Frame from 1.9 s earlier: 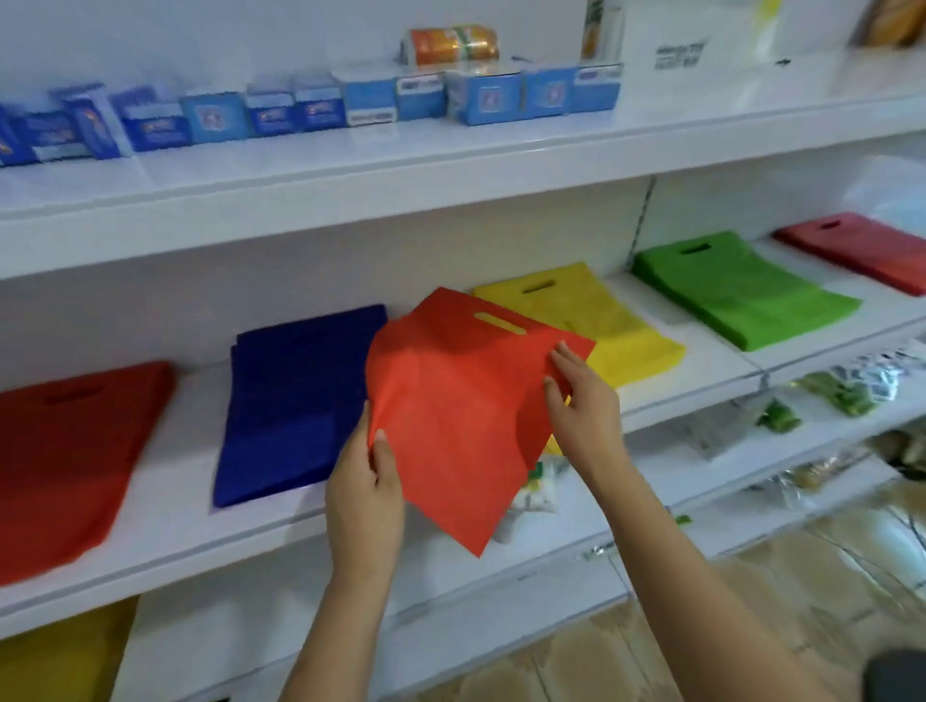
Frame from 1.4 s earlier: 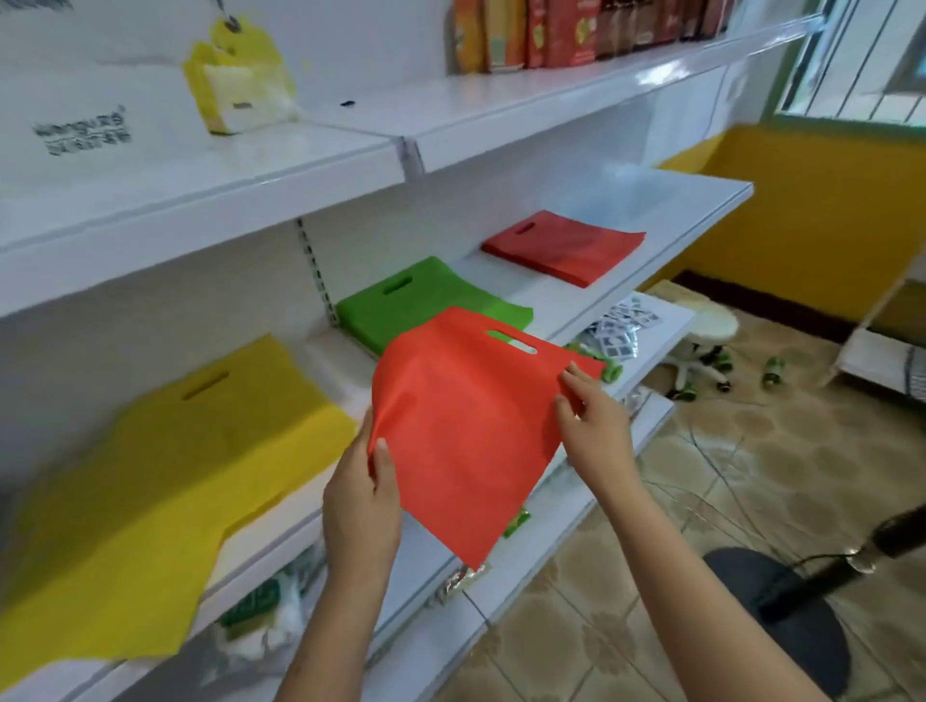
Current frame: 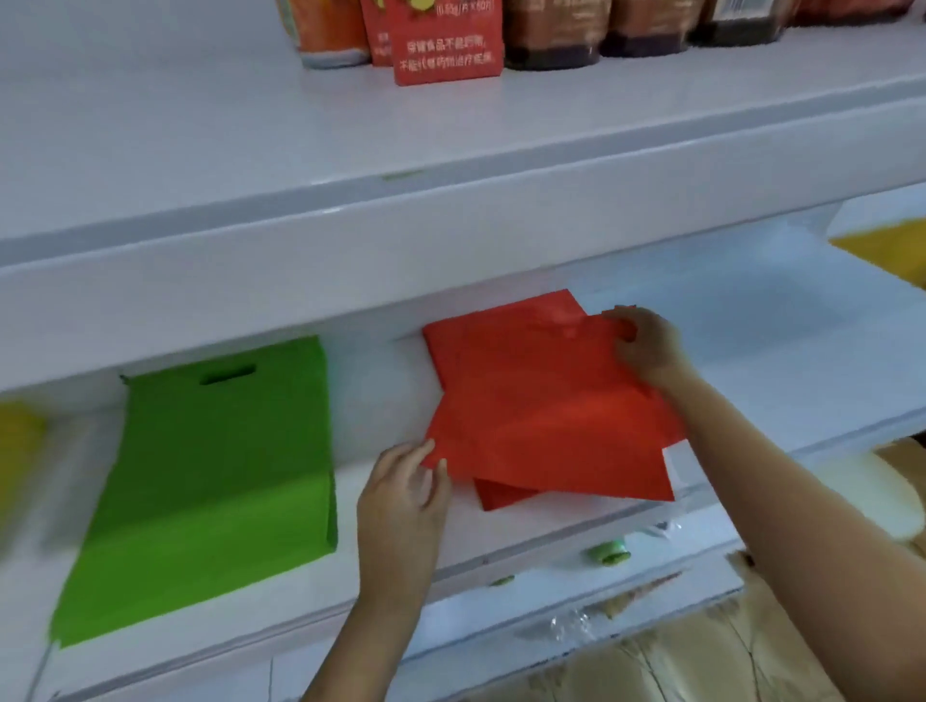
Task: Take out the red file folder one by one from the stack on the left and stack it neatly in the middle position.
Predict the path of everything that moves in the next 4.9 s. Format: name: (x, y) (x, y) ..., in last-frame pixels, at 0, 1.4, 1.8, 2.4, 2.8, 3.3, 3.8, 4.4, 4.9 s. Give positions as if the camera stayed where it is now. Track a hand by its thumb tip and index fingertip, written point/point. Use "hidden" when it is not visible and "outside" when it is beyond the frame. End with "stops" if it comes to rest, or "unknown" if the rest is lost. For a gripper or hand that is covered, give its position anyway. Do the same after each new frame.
red die-cut handle bag: (550, 408) (382, 420) stops
left hand: (441, 466)/(436, 444) outside outside unknown
right hand: (621, 341)/(604, 317) outside outside outside outside outside outside outside outside/(31, 574)

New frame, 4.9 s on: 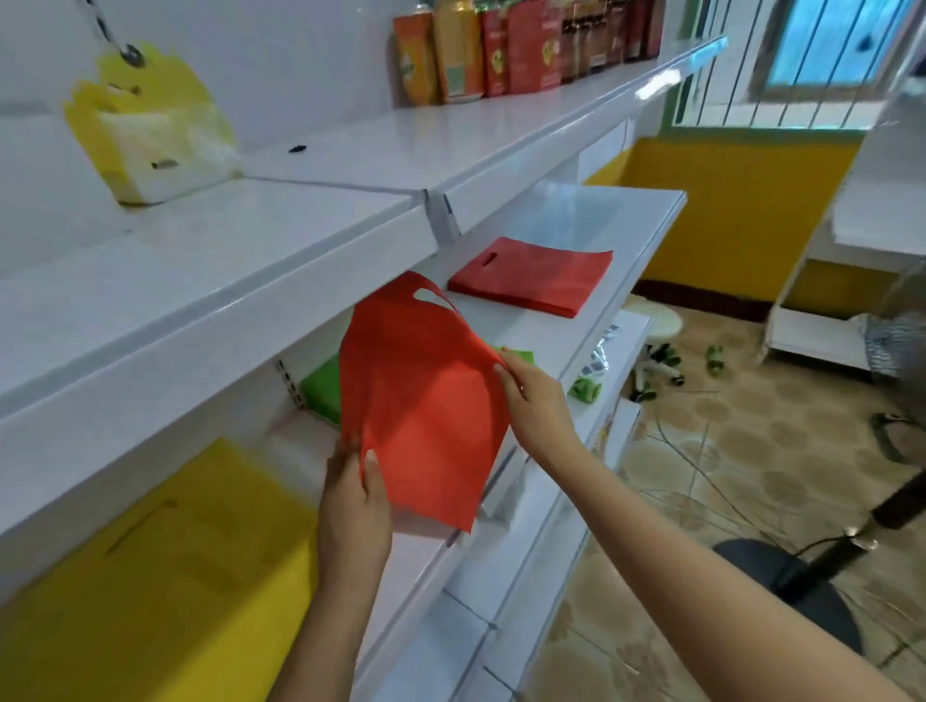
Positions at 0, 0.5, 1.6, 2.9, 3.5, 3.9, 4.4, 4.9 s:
red die-cut handle bag: (422, 401) (552, 281) (545, 275) stops
left hand: (369, 455)/(363, 438) (520, 297)/(506, 306) (580, 302)/(546, 286) (544, 373)/(492, 378) outside unknown
right hand: (497, 367)/(480, 354) (608, 254)/(594, 243) (545, 260)/(540, 247) (459, 319)/(431, 301) outside unknown

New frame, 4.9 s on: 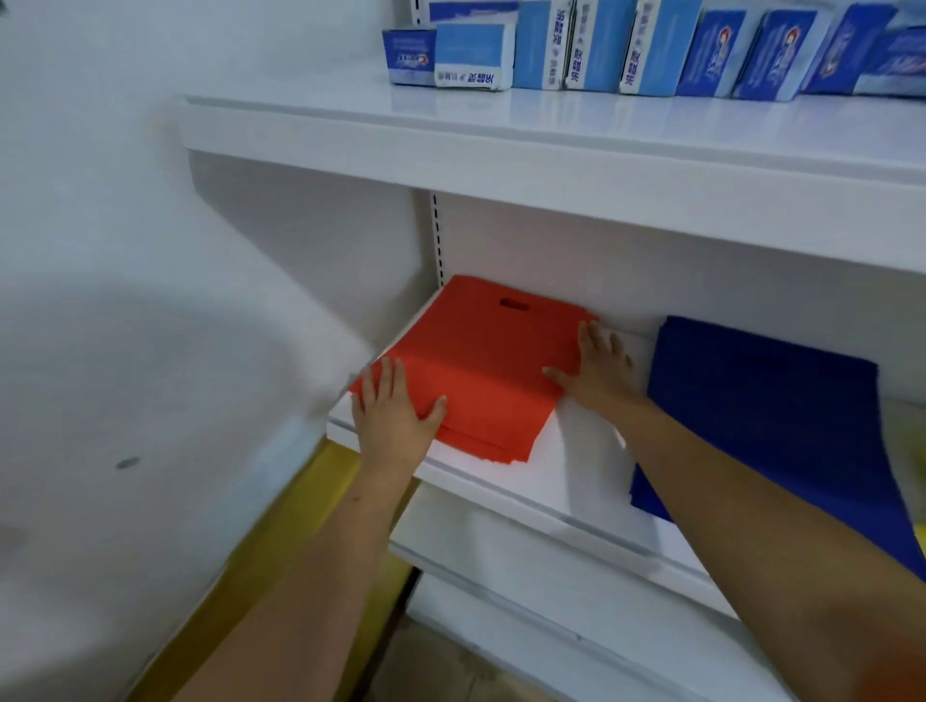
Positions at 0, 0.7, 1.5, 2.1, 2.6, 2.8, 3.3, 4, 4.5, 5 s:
red die-cut handle bag: (480, 365) (479, 366) outside outside outside hidden hidden hidden hidden hidden
left hand: (441, 392)/(395, 360) (440, 391)/(435, 368) (840, 471)/(830, 415) outside outside outside unknown
right hand: (544, 367)/(585, 323) (552, 355)/(553, 342) outside outside unknown

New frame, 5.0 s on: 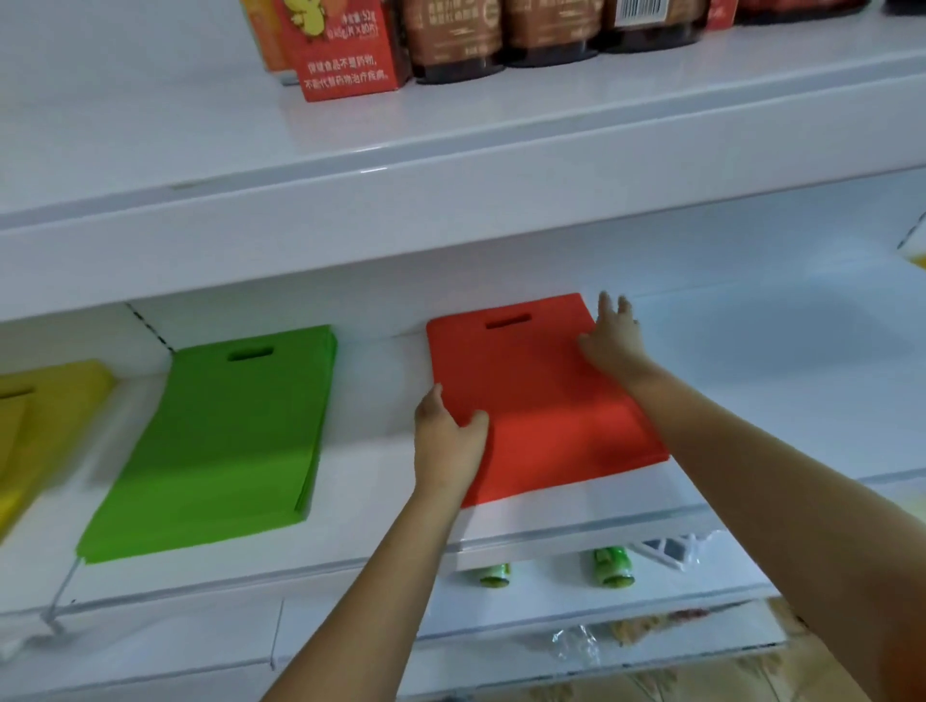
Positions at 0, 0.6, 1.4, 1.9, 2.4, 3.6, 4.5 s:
red die-cut handle bag: (538, 395) (536, 389) (424, 412) stops
left hand: (477, 410)/(439, 381) (532, 493)/(470, 395) outside outside outside outside outside
right hand: (586, 343)/(604, 303) (595, 358)/(598, 352) outside/(48, 447) outside outside outside outside

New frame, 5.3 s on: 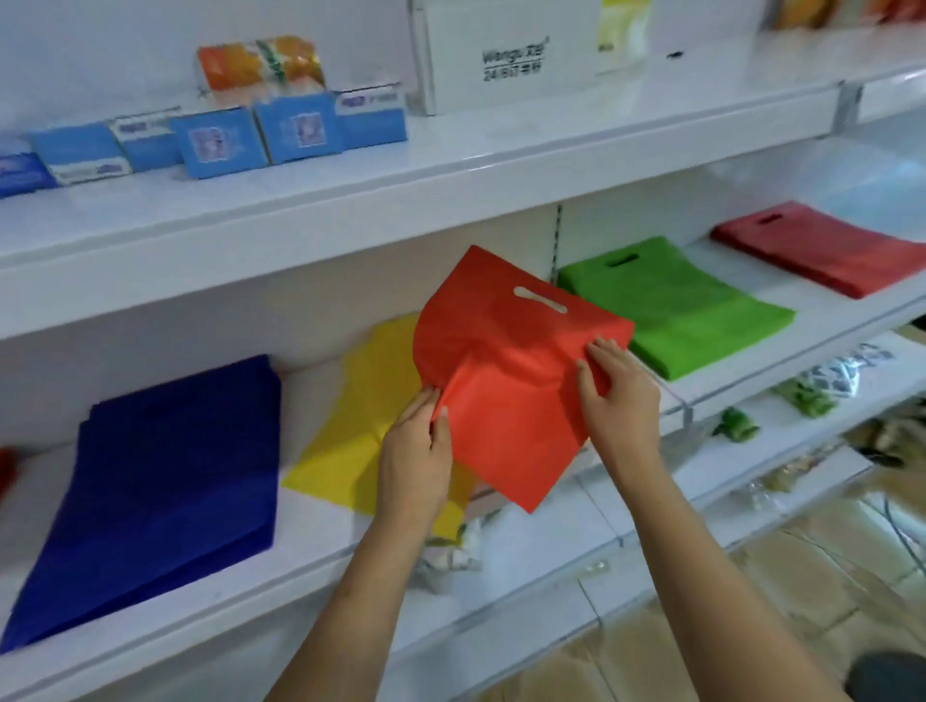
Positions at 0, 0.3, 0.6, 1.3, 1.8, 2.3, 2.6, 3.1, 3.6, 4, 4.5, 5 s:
red die-cut handle bag: (514, 376) (726, 349) (849, 331) (872, 253) (861, 243) (823, 252) (808, 243) stops
left hand: (439, 407)/(442, 383) (654, 360)/(648, 340) (777, 319)/(772, 304) (843, 249)/(818, 247) (909, 258)/(875, 269) (889, 278)/(836, 254) (894, 266)/(834, 246) (738, 302)/(686, 294) (512, 480)/(440, 490) (230, 643)/(130, 673) outside outside
right hand: (580, 363)/(586, 346) (811, 349)/(813, 333) outside outside (864, 216)/(849, 208) (812, 226)/(807, 205) (801, 204)/(796, 187) (650, 244)/(628, 225) (412, 403)/(391, 374) (175, 504)/(160, 467) outside outside

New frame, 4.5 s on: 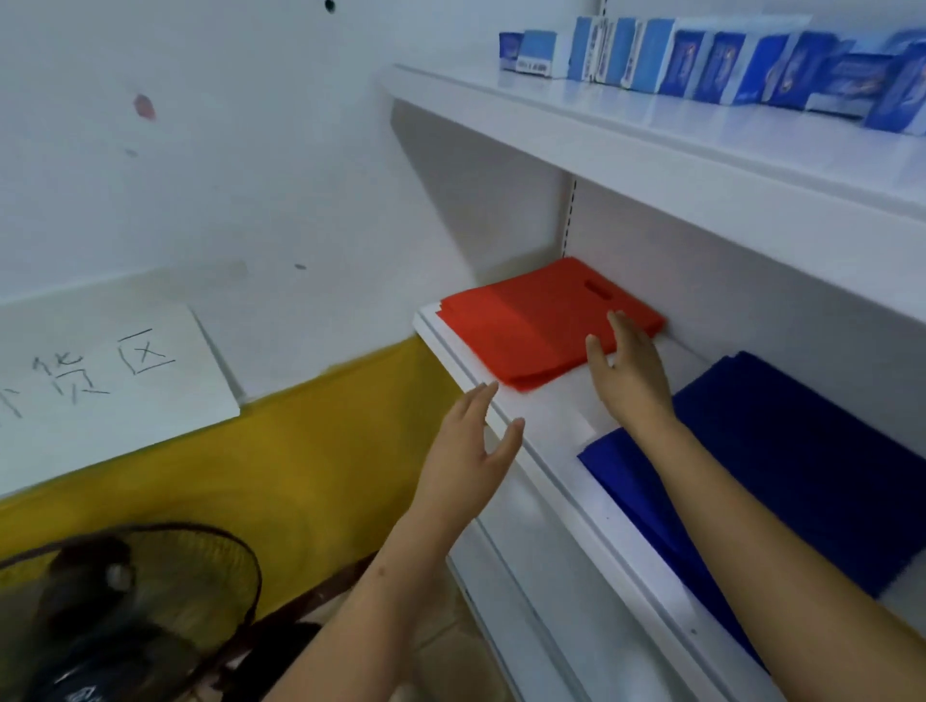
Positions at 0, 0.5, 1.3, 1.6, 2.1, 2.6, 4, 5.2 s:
red die-cut handle bag: (543, 318) (543, 318) (554, 305) (733, 424) outside outside hidden hidden
left hand: (522, 416)/(494, 375) (484, 303)/(469, 275) (503, 293)/(515, 277) (661, 369)/(687, 349) outside outside unknown
right hand: (592, 336)/(613, 311) (571, 331)/(629, 315) (622, 309)/(619, 319) (907, 508)/(875, 505) unknown

